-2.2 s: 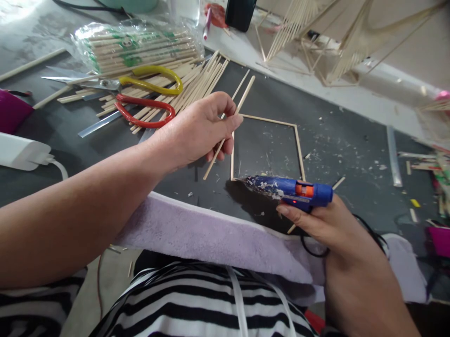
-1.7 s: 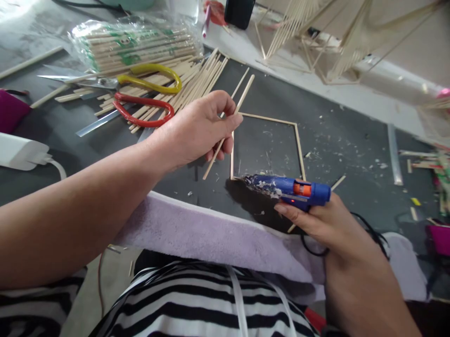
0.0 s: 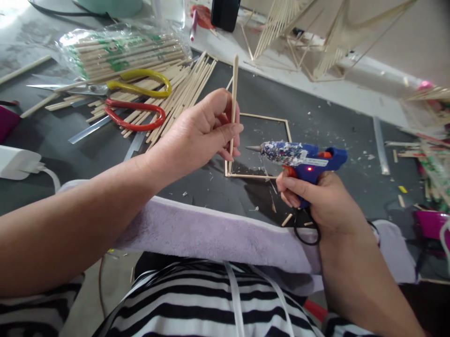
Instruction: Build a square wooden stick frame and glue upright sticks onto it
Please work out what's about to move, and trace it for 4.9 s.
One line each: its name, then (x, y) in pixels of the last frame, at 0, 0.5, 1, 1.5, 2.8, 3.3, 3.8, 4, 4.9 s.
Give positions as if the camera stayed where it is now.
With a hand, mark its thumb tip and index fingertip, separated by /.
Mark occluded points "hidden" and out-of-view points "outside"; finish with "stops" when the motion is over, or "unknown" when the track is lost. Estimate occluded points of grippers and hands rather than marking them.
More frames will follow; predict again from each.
blue hot glue gun: (304, 158) (294, 168) (288, 172) (288, 175) (285, 178) (297, 165) (283, 162) stops
wooden stick: (233, 112) (236, 115) (239, 117) (249, 120) (247, 118) (248, 119) (248, 119) (250, 120) (252, 125)
left hand: (240, 129)/(235, 126) (243, 135)/(238, 132) (245, 137)/(240, 139) (244, 143)/(239, 151) (244, 142)/(239, 151) (245, 143)/(239, 151) (247, 143)/(241, 153) (246, 144)/(237, 154) (248, 148)/(239, 158)
right hand: (277, 178)/(284, 181) (274, 184)/(281, 189) (272, 189)/(277, 193) (272, 192)/(277, 198) (270, 195)/(275, 197) (274, 184)/(279, 186) (261, 178)/(262, 178) stops

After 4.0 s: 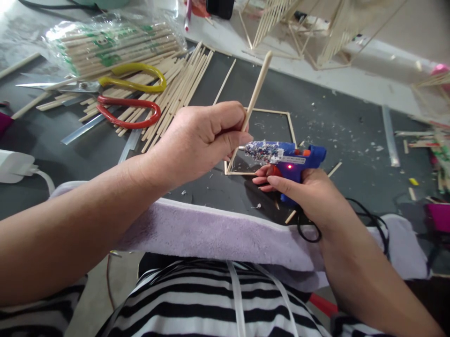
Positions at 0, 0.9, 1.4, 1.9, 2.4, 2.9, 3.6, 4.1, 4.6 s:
blue hot glue gun: (285, 156) (285, 157) (286, 156) (356, 210) (269, 225) (268, 220) (261, 224) (259, 226) (274, 209)
wooden stick: (249, 111) (251, 117) (247, 117) (243, 127) (244, 129) (246, 128) stops
right hand: (263, 174)/(264, 173) (262, 175)/(263, 173) (264, 175)/(262, 173) (304, 220)/(293, 201) (268, 243)/(228, 211) (266, 243)/(229, 208) (260, 240)/(233, 227) (262, 243)/(228, 220) (267, 225)/(241, 186)

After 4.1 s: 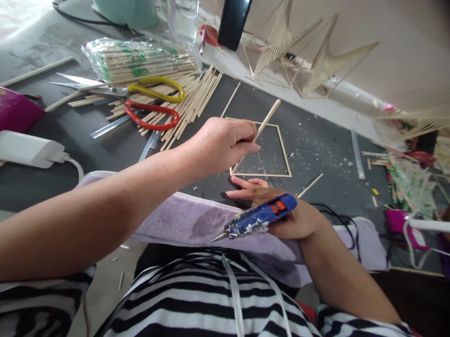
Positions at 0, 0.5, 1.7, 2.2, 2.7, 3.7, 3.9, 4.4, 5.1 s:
blue hot glue gun: (261, 216) (273, 202) (279, 191) (275, 189) (274, 188) (274, 187) (280, 187) (275, 185) (271, 188)
right hand: (262, 231)/(236, 210) (267, 216)/(246, 184) (268, 198)/(272, 192) (263, 198)/(272, 194) (262, 196)/(271, 194) (263, 196)/(271, 195) (264, 195)/(272, 195) (265, 193)/(274, 194) (261, 194)/(266, 192)

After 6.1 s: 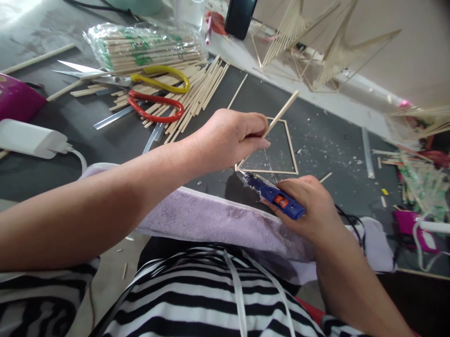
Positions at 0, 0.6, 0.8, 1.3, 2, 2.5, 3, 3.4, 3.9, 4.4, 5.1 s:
blue hot glue gun: (274, 196) (284, 187) (288, 181) (271, 196) (359, 157) (338, 136) (337, 134) (337, 134) (337, 134) (341, 134) (341, 135)
wooden stick: (268, 130) (270, 130) (267, 130) (268, 130) (267, 129) (262, 132) (260, 125) (259, 129) stops
right hand: (271, 198)/(274, 198) (271, 193)/(276, 189) (271, 191)/(276, 188) (273, 200)/(271, 200) (315, 165)/(323, 167) (309, 137)/(316, 141) (313, 134)/(319, 138) (313, 135)/(320, 139) (311, 136)/(319, 139) (314, 137)/(323, 139) (316, 137)/(324, 139)

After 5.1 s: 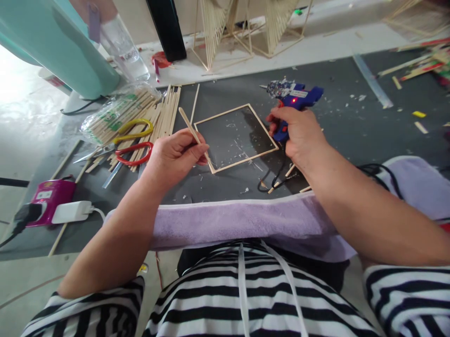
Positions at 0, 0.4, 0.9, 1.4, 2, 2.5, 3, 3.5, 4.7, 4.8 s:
blue hot glue gun: (292, 96) (292, 97) (292, 97) (292, 98) (292, 98) (281, 107) (251, 150) (285, 99) (287, 96) (288, 95)
right hand: (271, 111)/(280, 108) (270, 110)/(279, 108) (270, 111)/(279, 110) (271, 112)/(277, 110) (272, 113)/(277, 110) (263, 133)/(270, 129) (252, 169)/(255, 166) (263, 121)/(269, 117) (268, 115)/(272, 113) (269, 115)/(274, 113)

